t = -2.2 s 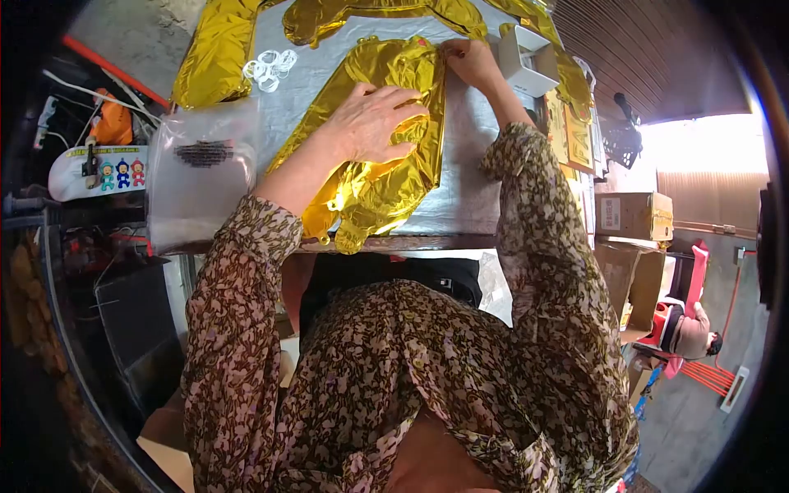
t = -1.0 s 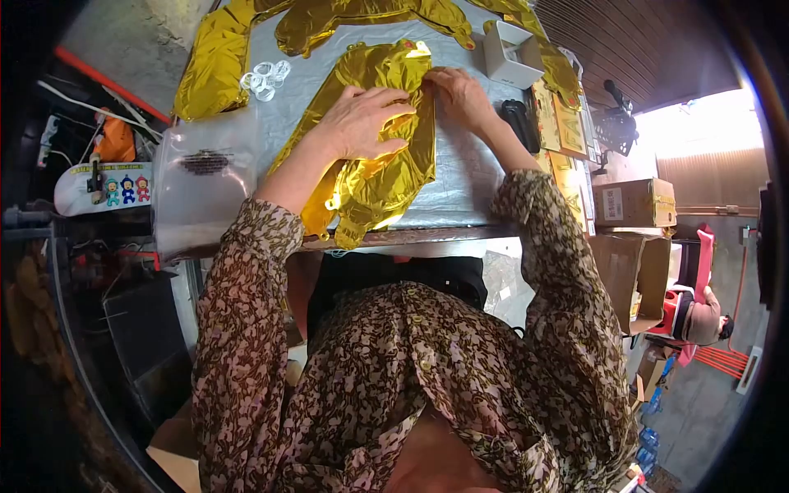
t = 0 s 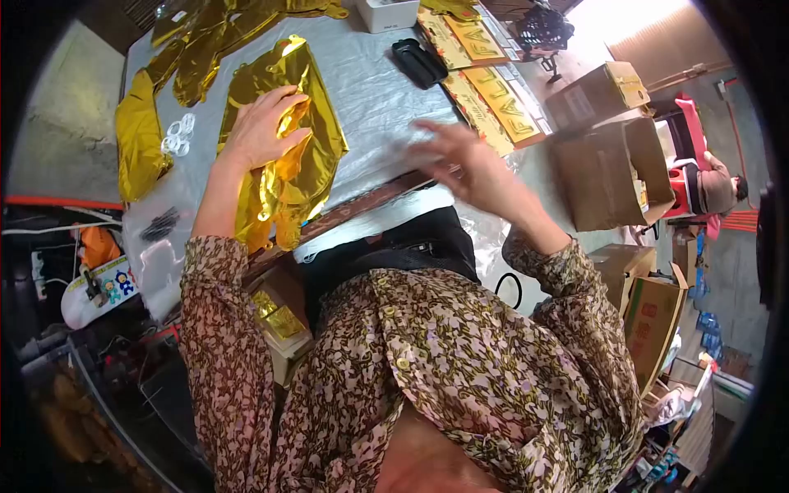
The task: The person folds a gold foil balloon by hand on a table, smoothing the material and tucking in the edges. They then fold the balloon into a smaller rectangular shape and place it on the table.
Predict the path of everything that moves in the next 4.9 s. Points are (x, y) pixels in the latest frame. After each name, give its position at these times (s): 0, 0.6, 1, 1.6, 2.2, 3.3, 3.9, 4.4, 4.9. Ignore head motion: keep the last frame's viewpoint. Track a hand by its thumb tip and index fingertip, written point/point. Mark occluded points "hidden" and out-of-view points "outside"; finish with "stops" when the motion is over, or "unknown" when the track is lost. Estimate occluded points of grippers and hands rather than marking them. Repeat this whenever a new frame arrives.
gold foil balloon: (286, 145) (271, 135) stops
yellow FALL printed card: (496, 108) (496, 108) (504, 91) (502, 47) (503, 47) (502, 47) (515, 52) (506, 110) (509, 103)
left hand: (304, 132)/(302, 98) (427, 131)/(435, 95) (497, 128)/(503, 113) (475, 56)/(467, 61) (479, 55)/(469, 60) (480, 53)/(473, 55) (489, 60)/(484, 56) (493, 156)/(496, 140) (291, 174)/(290, 153)
right hand: (428, 169)/(413, 148) (547, 138)/(545, 115) (555, 120)/(565, 99) (493, 128)/(530, 106) (495, 127)/(528, 108) (501, 126)/(528, 108) (502, 126)/(529, 108) (575, 130)/(576, 107) (362, 104)/(340, 96)

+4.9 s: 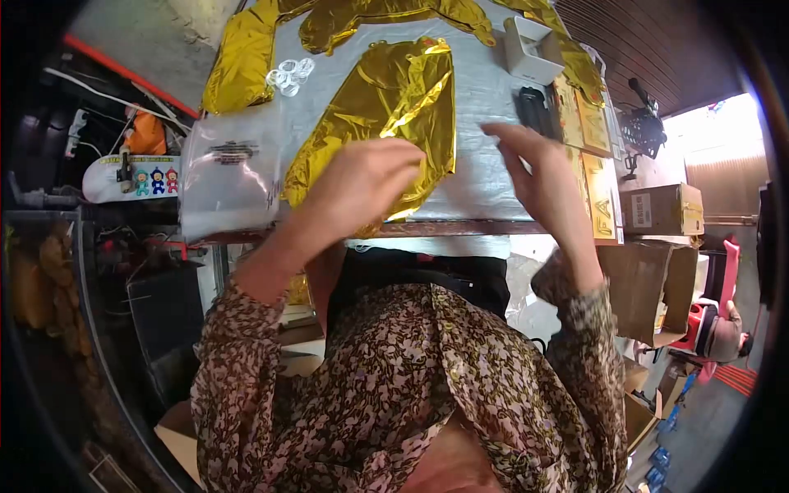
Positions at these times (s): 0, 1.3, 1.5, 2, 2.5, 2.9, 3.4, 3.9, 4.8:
gold foil balloon: (382, 123) (398, 144) (400, 144) (399, 144) (399, 141) (395, 140) (377, 138) stops
left hand: (415, 173)/(421, 153) (440, 99)/(439, 69) (437, 101)/(438, 69) (438, 101)/(437, 69) (437, 101)/(436, 68) (415, 64)/(414, 47) (336, 131)/(303, 121) (346, 131)/(330, 119) (363, 125)/(358, 102)
right hand: (505, 147)/(490, 128) (448, 51)/(468, 52) (450, 68)/(468, 69) (443, 50)/(467, 52) (447, 91)/(450, 86) (442, 93)/(444, 87) (408, 120)/(392, 103) (415, 125)/(389, 107) (414, 131)/(380, 117)

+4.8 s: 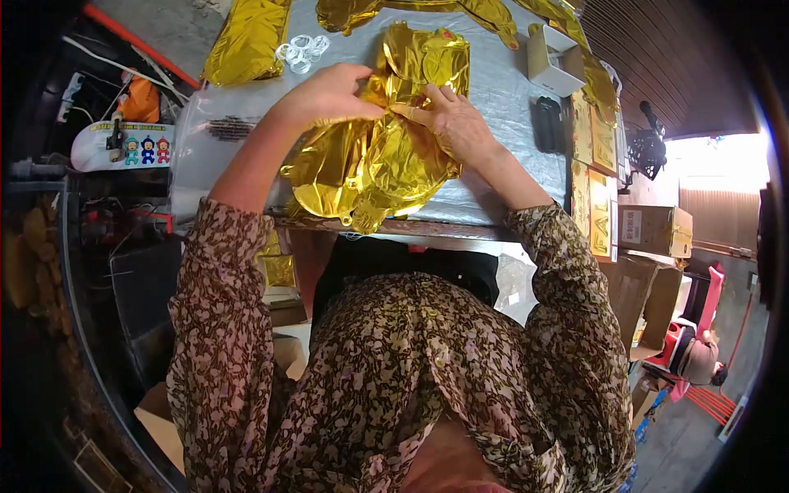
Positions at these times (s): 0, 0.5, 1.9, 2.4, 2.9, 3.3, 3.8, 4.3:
gold foil balloon: (388, 129) (419, 127) (424, 121) (435, 134) stops
left hand: (378, 114)/(374, 89) (416, 145)/(416, 116) (427, 126)/(416, 116) (411, 162)/(399, 160) (405, 90)/(411, 59) (405, 91)/(410, 62) (406, 77)/(410, 55) (410, 75)/(413, 50)
right hand: (427, 126)/(394, 107) (432, 129)/(427, 122) (425, 103)/(437, 100) (438, 111)/(441, 96) (438, 111)/(442, 93) (441, 114)/(442, 112) stops

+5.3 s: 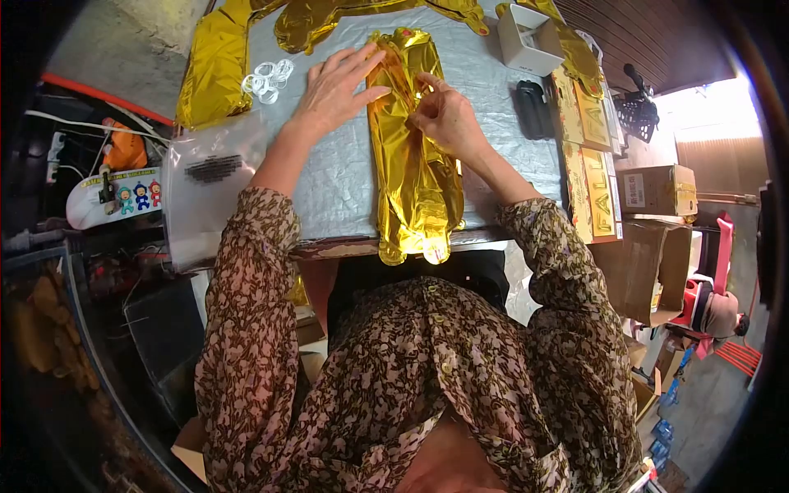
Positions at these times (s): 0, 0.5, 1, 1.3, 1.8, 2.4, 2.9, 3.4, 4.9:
left hand: (383, 90)/(381, 53) (386, 112)/(384, 75) (390, 115)/(383, 75) (393, 118)/(383, 75) (391, 117)/(385, 75) (392, 122)/(385, 72) (400, 135)/(392, 80) (392, 151)/(390, 97) (374, 182)/(384, 123)
right hand: (416, 118)/(419, 114) (414, 114)/(420, 82) (416, 114)/(419, 110) (408, 77)/(391, 54) (405, 57)/(374, 40) (423, 128)/(402, 109) (424, 128)/(402, 110) (429, 128)/(401, 111) (431, 128)/(400, 108)

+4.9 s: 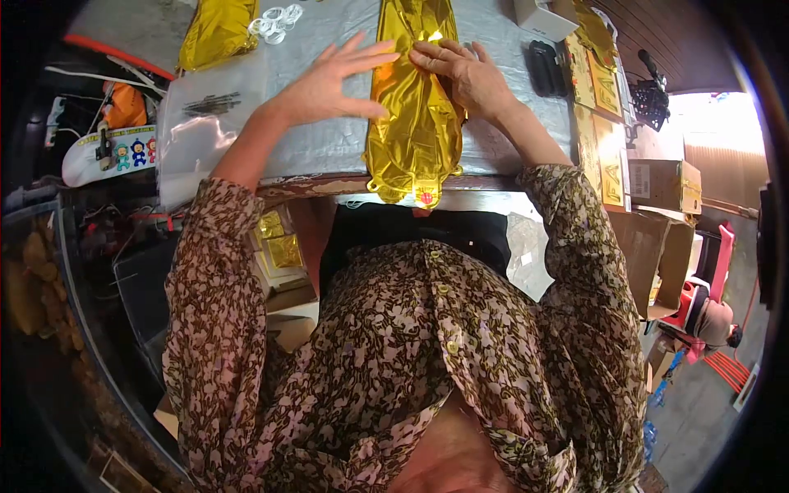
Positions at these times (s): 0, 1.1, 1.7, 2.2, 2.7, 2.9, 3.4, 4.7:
gold foil balloon: (415, 99) (425, 89) (428, 91) (428, 92) (428, 85) (428, 93) (428, 91) (431, 98)
left hand: (377, 120)/(392, 62) (382, 87)/(409, 75) (392, 92)/(416, 78) (389, 93)/(396, 82) (381, 102)/(396, 93) (382, 106)/(393, 95) (382, 109)/(382, 104) (393, 107)/(410, 93)
right hand: (440, 75)/(409, 53) (490, 91)/(466, 66) (468, 105)/(449, 91) (475, 106)/(448, 92) (477, 108)/(452, 91) (478, 109)/(450, 81) (456, 129)/(430, 95) (469, 110)/(463, 97)

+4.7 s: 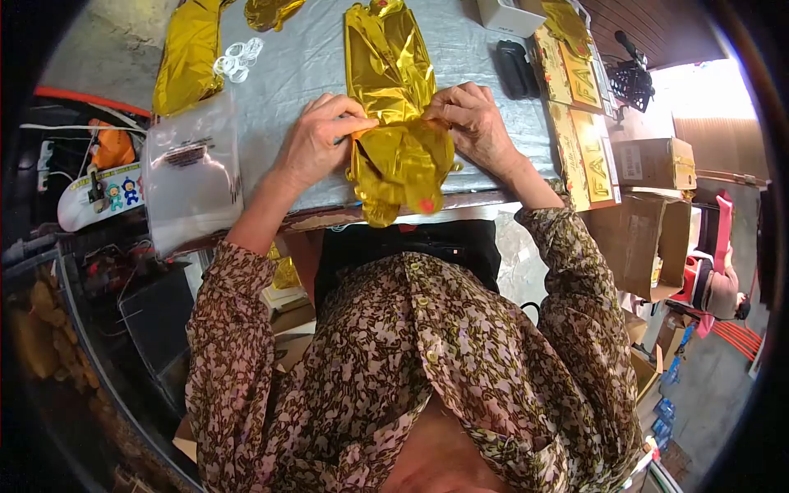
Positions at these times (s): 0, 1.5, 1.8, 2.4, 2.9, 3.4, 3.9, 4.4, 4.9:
gold foil balloon: (396, 121) (383, 77) (382, 80) (404, 107) (410, 110) (405, 104) (401, 95) (349, 96) (350, 90)
left hand: (359, 134)/(374, 119) (361, 117)/(342, 121) (360, 134)/(355, 120) (359, 124)/(376, 117) (415, 91)/(398, 81) (401, 126)/(383, 84) (385, 108)/(375, 80) (293, 62)/(313, 38) (330, 44)/(361, 31)
right hand: (437, 126)/(429, 115) (434, 119)/(448, 118) (436, 125)/(448, 121) (464, 99)/(451, 81) (451, 103)/(454, 105) (445, 125)/(444, 122) (455, 109)/(433, 88) (431, 133)/(407, 107) (429, 95)/(428, 52)

